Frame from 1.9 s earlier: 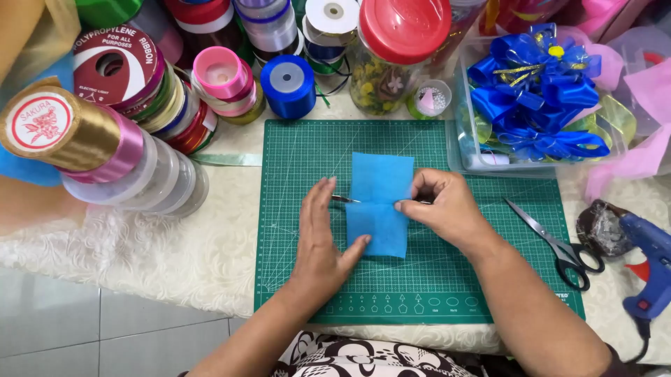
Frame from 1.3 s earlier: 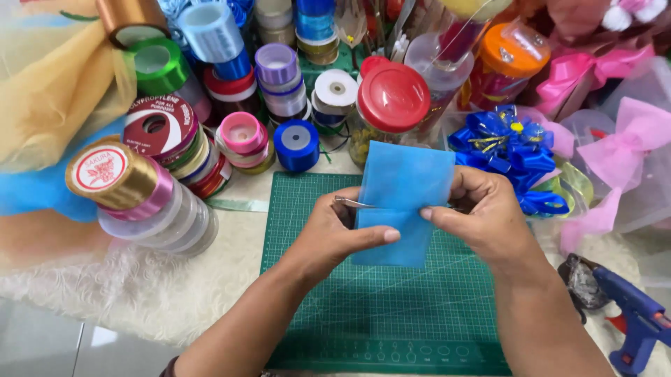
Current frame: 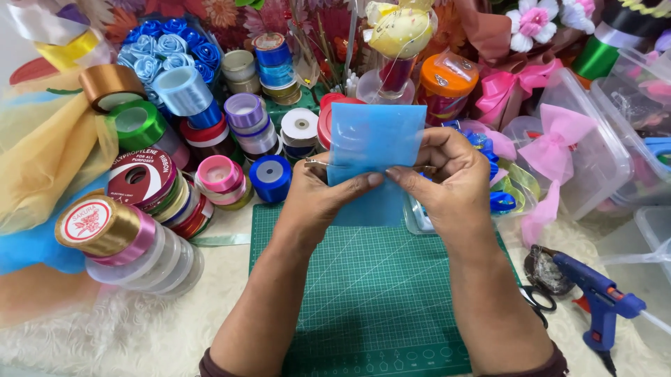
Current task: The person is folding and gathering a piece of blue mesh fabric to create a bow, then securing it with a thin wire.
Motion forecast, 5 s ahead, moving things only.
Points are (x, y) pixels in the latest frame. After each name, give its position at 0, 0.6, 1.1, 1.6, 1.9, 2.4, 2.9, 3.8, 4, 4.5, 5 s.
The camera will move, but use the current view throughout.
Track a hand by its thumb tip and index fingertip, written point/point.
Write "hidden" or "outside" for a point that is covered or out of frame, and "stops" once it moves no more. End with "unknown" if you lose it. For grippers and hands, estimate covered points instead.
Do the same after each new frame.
blue mesh fabric with metal clip: (372, 165) (263, 142) (271, 130) (279, 129) (279, 129) (289, 128) (303, 136) (346, 160) stops
needle with white thread: hidden hidden hidden hidden hidden (469, 8) (437, 76) (392, 175) (389, 176) (386, 172) (385, 170)
left hand: (386, 180)/(378, 162) (275, 149)/(271, 128) (276, 137)/(277, 118) (286, 134)/(286, 122) (285, 133)/(285, 121) (291, 137)/(289, 117) (317, 139)/(310, 124) (343, 174)/(337, 161) (347, 178)/(341, 165) (341, 176)/(336, 162) (346, 175)/(342, 159)
right hand: (386, 172)/(406, 144) outside (434, 16)/(421, 18) (425, 25)/(418, 24) (442, 27)/(418, 25) outside (595, 223)/(586, 194) (392, 187)/(384, 152) (391, 185)/(383, 156) (391, 179)/(386, 150) (392, 179)/(393, 151)

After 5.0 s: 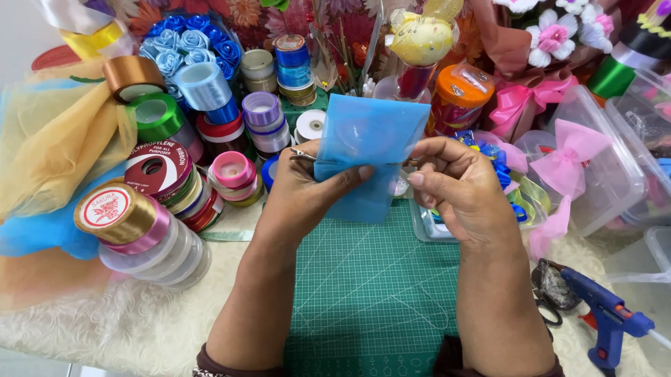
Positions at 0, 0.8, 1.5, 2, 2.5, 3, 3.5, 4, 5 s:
blue mesh fabric with metal clip: (368, 160) (372, 161) (374, 164) (374, 160) (371, 156) (370, 155) (360, 155) (359, 158) (340, 146)
needle with white thread: (405, 172) (400, 174) (401, 185) (400, 184) (397, 178) (395, 177) (394, 169) (397, 169) (419, 171)
left hand: (368, 173)/(364, 158) (376, 175)/(374, 161) (372, 174)/(369, 161) (373, 174)/(371, 160) (372, 171)/(369, 159) (369, 168)/(367, 154) (361, 168)/(356, 152) (361, 168)/(356, 155) (342, 154)/(333, 159)
right hand: (411, 181)/(413, 153) (405, 180)/(413, 154) (405, 194)/(416, 160) (398, 190)/(413, 159) (397, 182)/(414, 154) (398, 178)/(412, 153) (407, 170)/(396, 172) (407, 171)/(406, 171) (426, 167)/(427, 163)

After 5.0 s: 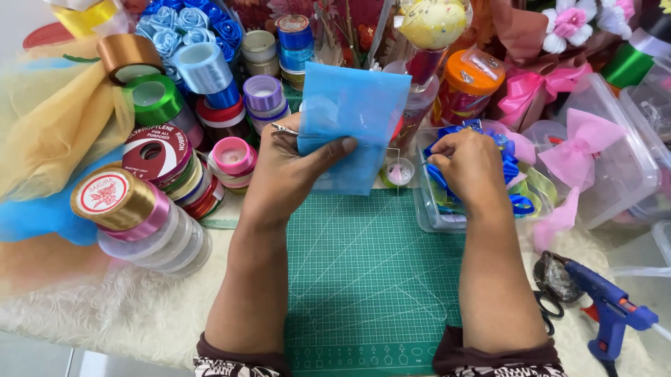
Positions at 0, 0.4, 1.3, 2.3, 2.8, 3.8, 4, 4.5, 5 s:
blue mesh fabric with metal clip: (349, 132) (366, 135) (385, 147) (385, 136) (382, 137) (389, 149) (388, 147) (389, 148) (392, 144)
needle with white thread: (426, 160) (415, 139) (403, 158) (394, 152) (396, 151) (395, 164) (397, 161) stops
left hand: (351, 141)/(341, 145) (366, 145)/(360, 142) (383, 154)/(379, 150) (379, 146)/(373, 134) (373, 145)/(365, 129) (384, 161)/(382, 140) (388, 156)/(380, 131) (386, 155)/(376, 129) (387, 154)/(376, 120)
right hand: (433, 156)/(434, 152) (427, 136)/(425, 126) (409, 159)/(416, 141) (395, 152)/(408, 144) (393, 150)/(399, 146) (394, 170)/(391, 148) (398, 166)/(391, 144) (398, 165)/(392, 145) (398, 158)/(389, 138)

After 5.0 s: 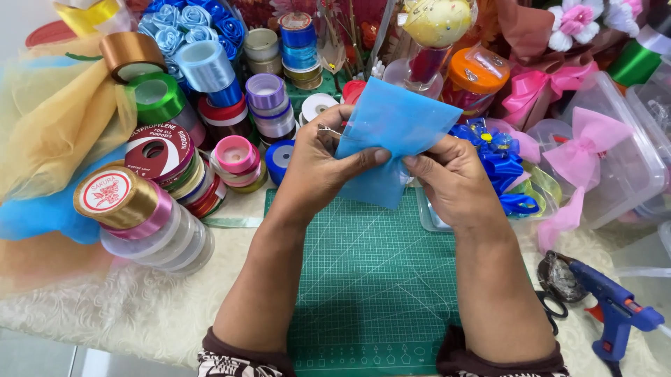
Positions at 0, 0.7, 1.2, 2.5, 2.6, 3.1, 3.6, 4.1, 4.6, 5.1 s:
blue mesh fabric with metal clip: (394, 143) (396, 142) (400, 129) (399, 146) (399, 147) (396, 147) (400, 144) (411, 137) (409, 141) (412, 147)
left hand: (389, 154)/(378, 120) (388, 149)/(376, 128) (387, 139)/(379, 129) (380, 148)/(374, 119) (378, 148)/(373, 117) (377, 152)/(374, 117) (375, 149)/(369, 107) (390, 153)/(389, 118) (383, 151)/(381, 113) (389, 153)/(382, 114)
right hand: (401, 158)/(391, 137) (403, 147)/(397, 138) (411, 143)/(407, 154) (403, 150)/(394, 140) (402, 153)/(394, 142) (400, 162)/(393, 148) (404, 157)/(399, 146) (404, 151)/(395, 141) (407, 159)/(399, 148) (410, 167)/(407, 154)

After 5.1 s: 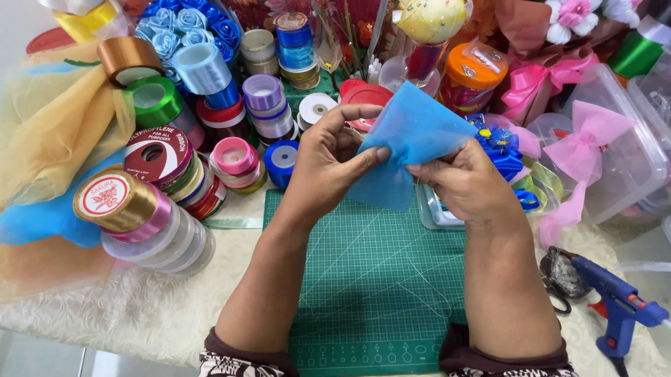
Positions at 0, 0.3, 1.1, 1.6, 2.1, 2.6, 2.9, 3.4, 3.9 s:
blue mesh fabric with metal clip: (408, 145) (410, 141) (410, 146) (411, 139) (401, 135) (407, 137) (410, 138) (416, 146) (399, 131)
needle with white thread: (406, 165) (407, 160) (410, 162) (410, 159) (406, 158) (403, 158) (405, 161) (412, 171) (413, 145)
left hand: (384, 152)/(377, 112) (387, 149)/(377, 107) (384, 157)/(375, 107) (386, 150)/(371, 98) (385, 144)/(364, 91) (381, 148)/(377, 95) (376, 146)/(365, 91) (390, 155)/(375, 98) (392, 144)/(367, 89)
right hand: (407, 164)/(404, 151) (408, 159)/(406, 146) (410, 153)/(404, 139) (411, 148)/(405, 152) (412, 141)/(404, 155) (405, 155)/(394, 153) (410, 161)/(401, 154) (413, 168)/(411, 161) (411, 138)/(427, 126)

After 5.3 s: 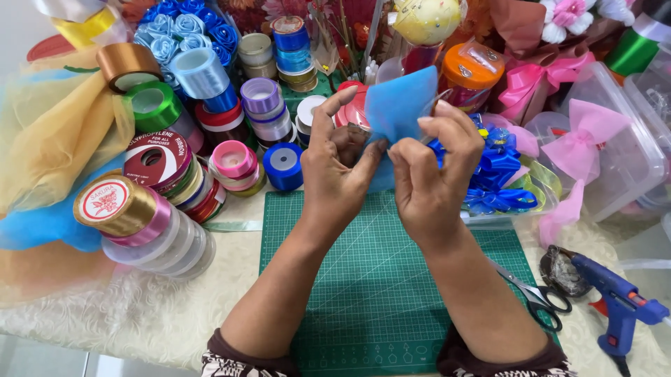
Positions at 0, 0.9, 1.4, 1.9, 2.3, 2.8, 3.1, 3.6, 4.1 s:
blue mesh fabric with metal clip: (394, 124) (364, 138) (352, 134) (359, 140) (376, 134) (381, 134) (382, 137) (381, 142) (383, 146)
needle with white thread: (394, 148) hidden hidden hidden (387, 177) (380, 159) stops
left hand: (380, 142)/(350, 90) (344, 140)/(318, 85) (331, 134)/(305, 82) (338, 136)/(309, 81) (354, 139)/(319, 81) (367, 147)/(338, 86) (369, 149)/(340, 87) (368, 157)/(347, 89) (373, 160)/(338, 79)

